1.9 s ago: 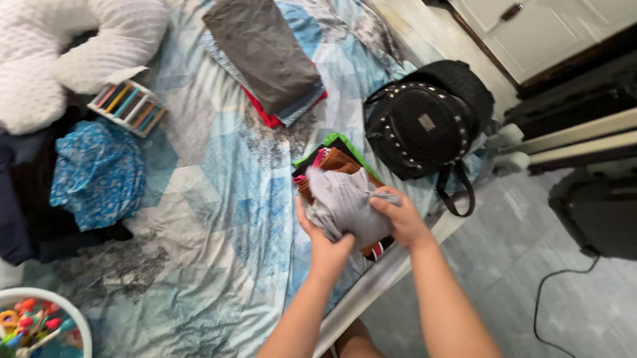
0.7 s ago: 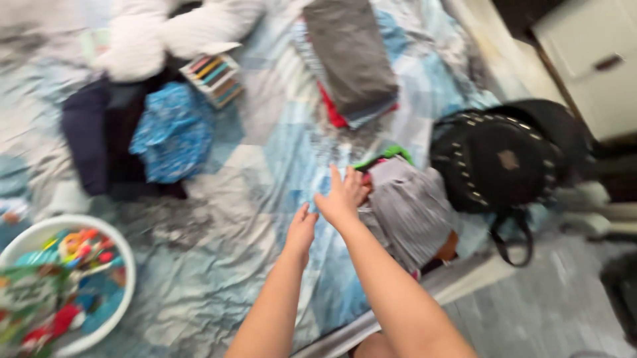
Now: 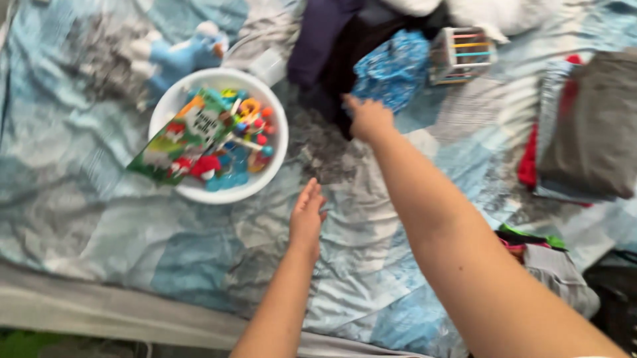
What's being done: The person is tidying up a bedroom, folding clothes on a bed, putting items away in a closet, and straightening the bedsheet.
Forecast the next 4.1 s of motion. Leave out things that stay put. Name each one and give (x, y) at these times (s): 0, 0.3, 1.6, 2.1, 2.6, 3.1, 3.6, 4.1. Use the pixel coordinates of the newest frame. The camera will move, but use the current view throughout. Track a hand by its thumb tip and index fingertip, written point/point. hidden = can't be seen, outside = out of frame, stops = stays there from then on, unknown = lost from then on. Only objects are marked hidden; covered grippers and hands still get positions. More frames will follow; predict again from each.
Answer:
left hand: (317, 197)/(314, 181) (313, 208)/(309, 196) outside outside/(418, 292) unknown
right hand: (353, 130)/(346, 96) (361, 101)/(373, 101) unknown

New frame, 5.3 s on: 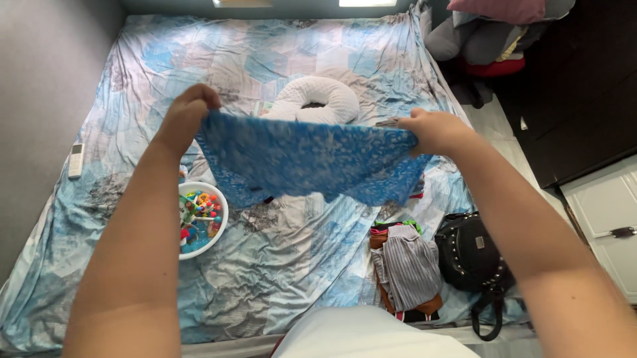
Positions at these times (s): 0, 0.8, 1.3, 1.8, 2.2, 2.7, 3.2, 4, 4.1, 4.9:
blue floral shorts: (311, 157) (323, 140) (332, 141) (324, 148) (331, 153) (327, 184) (333, 186) (366, 179) (371, 179) (333, 164)
left hand: (203, 110)/(215, 104) (223, 125)/(230, 105) (240, 129)/(231, 108) (227, 131)/(226, 129) (239, 132)/(233, 132) (275, 143)/(278, 146) (322, 173)/(338, 142) (343, 208)/(338, 196) (335, 199)/(331, 190) (293, 143)/(286, 136)
right hand: (409, 166)/(400, 132) (435, 98)/(432, 94) (437, 84)/(428, 86) (431, 102)/(438, 98) (416, 112)/(426, 117) (380, 121)/(373, 111) (345, 160)/(336, 147) (399, 146)/(379, 145) (411, 145)/(392, 145) (374, 141)/(370, 133)

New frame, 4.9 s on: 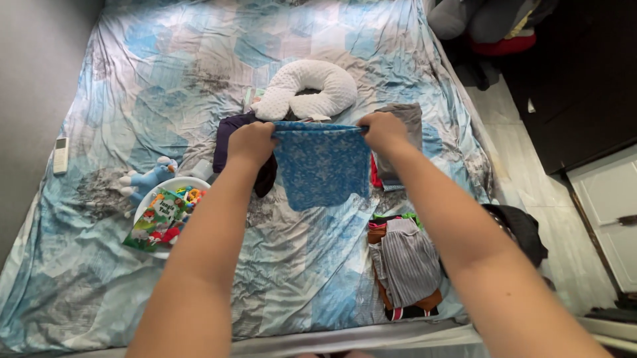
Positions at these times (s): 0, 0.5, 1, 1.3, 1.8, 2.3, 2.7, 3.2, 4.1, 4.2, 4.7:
blue floral shorts: (320, 164) (318, 170) (319, 222) (315, 215) (309, 206) (386, 217) (415, 249) (408, 250) stops
black garment: (266, 177) (266, 177) (266, 177) (266, 177) (266, 177) (266, 177) (266, 177) (266, 177) (220, 136) (218, 133) (200, 121)
left hand: (277, 143)/(270, 136) (287, 191)/(286, 187) (293, 272)/(295, 266) (287, 225)/(286, 211) (288, 217)/(267, 220) (367, 198)/(364, 192) (401, 232)/(396, 209) (334, 188)/(324, 176) (236, 188)/(225, 182) (236, 190)/(225, 183) (257, 172)/(233, 142)
right hand: (365, 136)/(360, 128) (361, 178)/(354, 172) (359, 263)/(354, 257) (344, 213)/(343, 208) (325, 202)/(345, 198) (413, 240)/(413, 241) (424, 281)/(442, 305) (376, 198)/(391, 196) (234, 163)/(238, 152) (243, 158)/(247, 153) (264, 135)/(258, 120)

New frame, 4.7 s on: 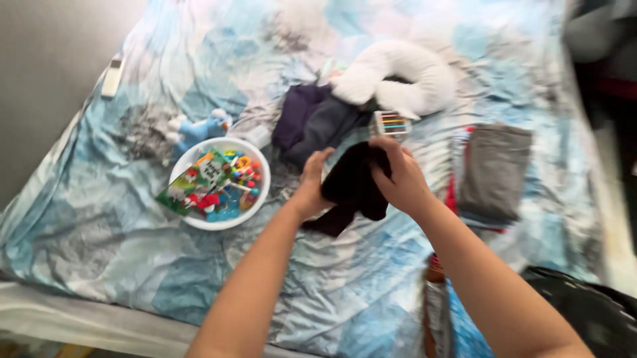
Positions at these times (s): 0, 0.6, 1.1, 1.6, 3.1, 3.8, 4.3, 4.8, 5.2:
black garment: (353, 186) (433, 176) (410, 236) (474, 225) (470, 301) (481, 301) stops
dark purple garment: (297, 114) (297, 114) (297, 114) (297, 114) (297, 114) (297, 114) (297, 114) (312, 133) (325, 188)
slate gray garment: (326, 127) (326, 127) (326, 127) (326, 127) (326, 127) (326, 127) (326, 127) (330, 132) (347, 174)
left hand: (335, 190)/(321, 149) (409, 153)/(428, 159) (398, 240)/(415, 219) (469, 219)/(489, 201) (438, 298)/(436, 279) (350, 226)/(344, 210) (277, 171)/(275, 160) (287, 196)/(281, 189) (331, 209)/(319, 203)
right hand: (375, 166)/(376, 146) (561, 152)/(559, 130) (482, 243)/(477, 217) (574, 278)/(631, 271) (465, 352)/(485, 338) (374, 226)/(378, 204) (280, 169)/(274, 135) (320, 171)/(325, 165) (332, 221)/(336, 219)

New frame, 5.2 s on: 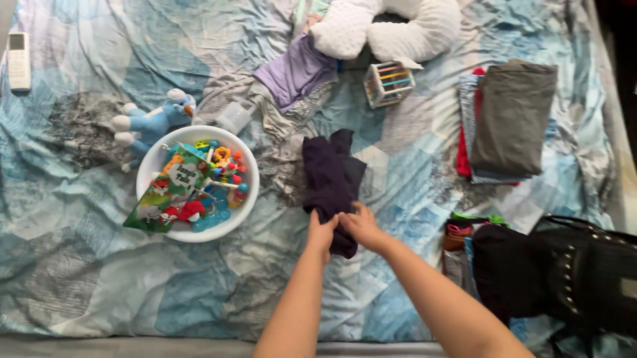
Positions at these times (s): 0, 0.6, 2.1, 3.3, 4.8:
dark purple garment: (327, 187) (384, 233) (382, 295) (440, 313) (436, 247)
slate gray garment: (353, 174) (361, 275) (314, 349) outside (414, 298)
left hand: (338, 212)/(322, 202) (356, 260)/(356, 218) (374, 277)/(375, 216) (395, 252)/(416, 262) (426, 274)/(411, 261)
right hand: (339, 221)/(343, 216) (383, 217)/(374, 207) (435, 257)/(442, 225) (510, 283)/(450, 260) (521, 291)/(529, 273)

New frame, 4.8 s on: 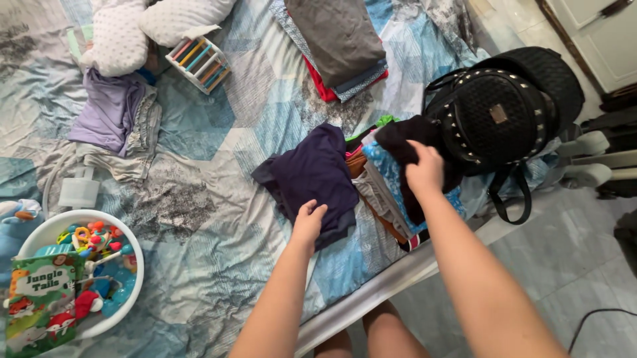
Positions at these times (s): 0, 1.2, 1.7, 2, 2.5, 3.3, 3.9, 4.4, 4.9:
black garment: (418, 154) (234, 211) (236, 227) (236, 236) stops
dark purple garment: (314, 177) (292, 171) (307, 163) (304, 163) (335, 185) (237, 168) (257, 159) (289, 263) (372, 219)
slate gray garment: (333, 231) (307, 219) stops
left hand: (323, 205)/(314, 201) (194, 224)/(215, 212) (207, 246)/(192, 240) (248, 222)/(240, 208) (278, 169)/(287, 156) (156, 264)/(134, 220) (84, 250)/(99, 234) (197, 206)/(245, 180) (292, 230)/(294, 178)
right hand: (408, 162)/(404, 142) (235, 185)/(244, 172) (292, 213)/(299, 185) (320, 173)/(317, 173) (294, 153)/(292, 133) outside outside (273, 220)/(262, 175) (393, 138)/(338, 117)

